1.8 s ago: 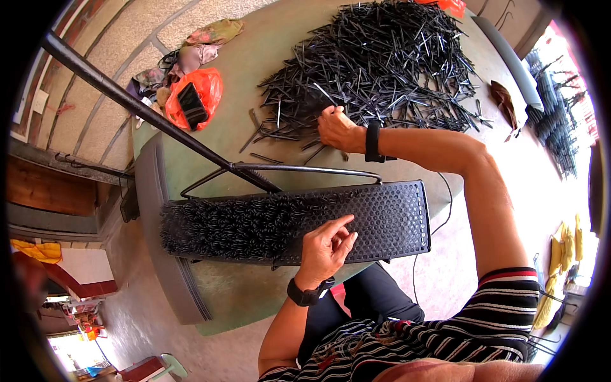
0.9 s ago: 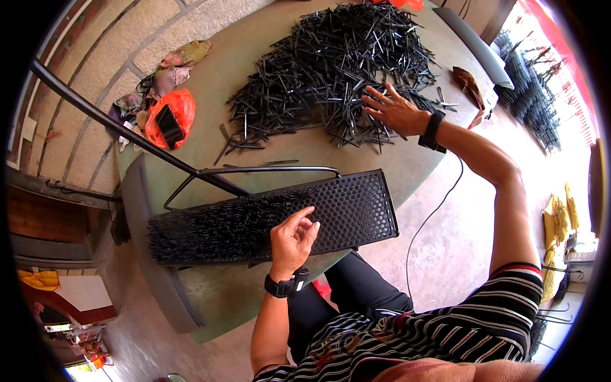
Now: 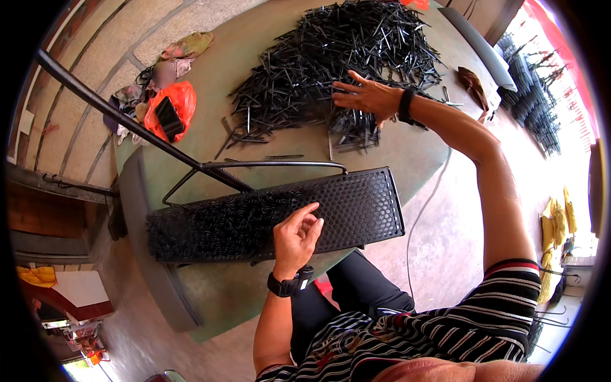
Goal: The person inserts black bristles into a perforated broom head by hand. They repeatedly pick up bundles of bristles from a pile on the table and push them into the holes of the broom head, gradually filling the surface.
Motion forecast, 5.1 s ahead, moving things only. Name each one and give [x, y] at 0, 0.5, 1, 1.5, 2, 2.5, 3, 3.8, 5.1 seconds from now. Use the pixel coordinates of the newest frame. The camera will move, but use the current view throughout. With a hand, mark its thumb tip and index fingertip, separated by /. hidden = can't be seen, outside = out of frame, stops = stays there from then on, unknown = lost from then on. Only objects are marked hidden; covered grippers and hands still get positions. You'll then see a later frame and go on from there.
bundle of black bristles: hidden hidden hidden hidden hidden [338, 118] [353, 43] [405, 112] [365, 107]
left hand: [321, 220]/[317, 206] [320, 217]/[317, 203] [320, 219]/[317, 203] [322, 220]/[320, 206] [302, 216]/[302, 196] [315, 146]/[324, 139] [330, 126]/[316, 110] [387, 145]/[375, 119] [386, 109]/[374, 86]
right hand: [381, 128]/[337, 105] [366, 130]/[337, 91] [349, 124]/[319, 111] [351, 125]/[335, 117] [346, 128]/[329, 117] [348, 121]/[337, 109] [344, 53]/[351, 54] [395, 119]/[405, 117] [359, 86]/[360, 83]

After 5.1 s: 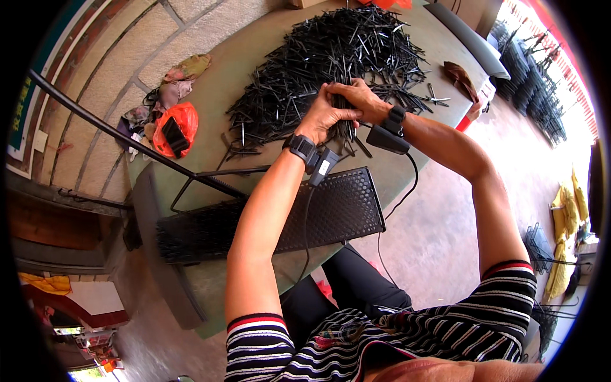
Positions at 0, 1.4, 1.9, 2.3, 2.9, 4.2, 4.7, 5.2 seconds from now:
bundle of black bristles: [342, 113] [332, 109] [328, 116] [286, 173] [249, 273] [287, 283] [279, 274] [283, 268]
single black bristle: hidden hidden hidden hidden hidden hidden [296, 252] [306, 237]
left hand: [360, 112]/[350, 92] [323, 98]/[328, 99] [340, 104]/[343, 104] [307, 165]/[298, 152] [256, 268]/[248, 257] [298, 283]/[304, 272] [294, 275]/[291, 267] [300, 266]/[297, 260]
right hand: [332, 94]/[336, 91] [336, 95]/[325, 89] [317, 81]/[339, 94] [396, 209]/[377, 199] [244, 294]/[236, 254] [274, 263]/[266, 257] [347, 219]/[344, 208] [307, 214]/[305, 212]

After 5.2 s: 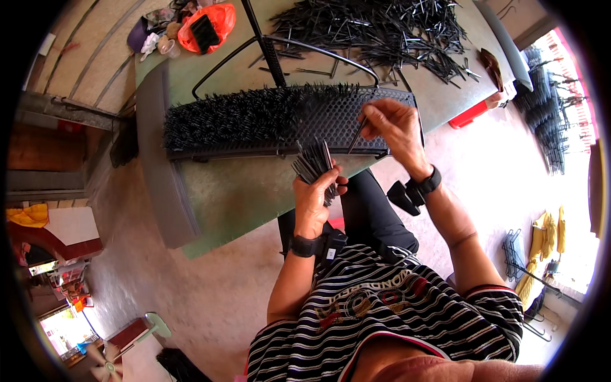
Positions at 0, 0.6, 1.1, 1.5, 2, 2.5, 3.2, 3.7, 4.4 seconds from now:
bundle of black bristles: [317, 170] [315, 163] [315, 165] [311, 166] [310, 165] [305, 166] stops
single black bristle: [357, 135] [342, 91] hidden hidden hidden hidden hidden hidden hidden
single black bristle: hidden hidden hidden [346, 144] [342, 128] [337, 111] [313, 97] [334, 94] [327, 92]
left hand: [337, 169]/[333, 164] [332, 165]/[328, 161] [335, 163]/[331, 157] [330, 162]/[326, 155] [329, 162]/[324, 156] [325, 164]/[320, 157] [319, 165]/[313, 160] [325, 165]/[318, 158] [325, 167]/[318, 160]
right hand: [366, 109]/[362, 110] [342, 84]/[346, 77] [332, 131]/[338, 122] [348, 141]/[348, 138] [342, 182]/[339, 161] [343, 105]/[341, 98] [321, 96]/[319, 91] [338, 89]/[341, 80] [329, 90]/[330, 83]

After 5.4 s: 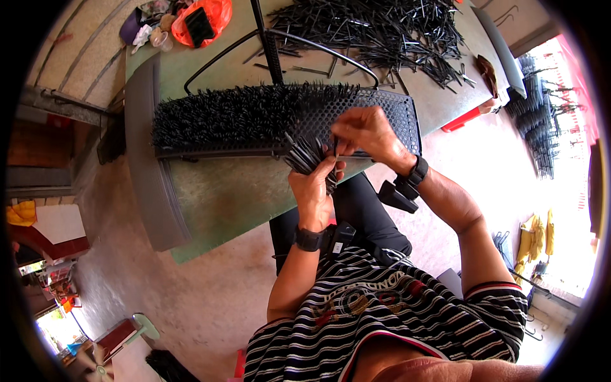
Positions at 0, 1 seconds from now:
right hand: [338, 122]/[336, 123] [332, 140]/[333, 139]

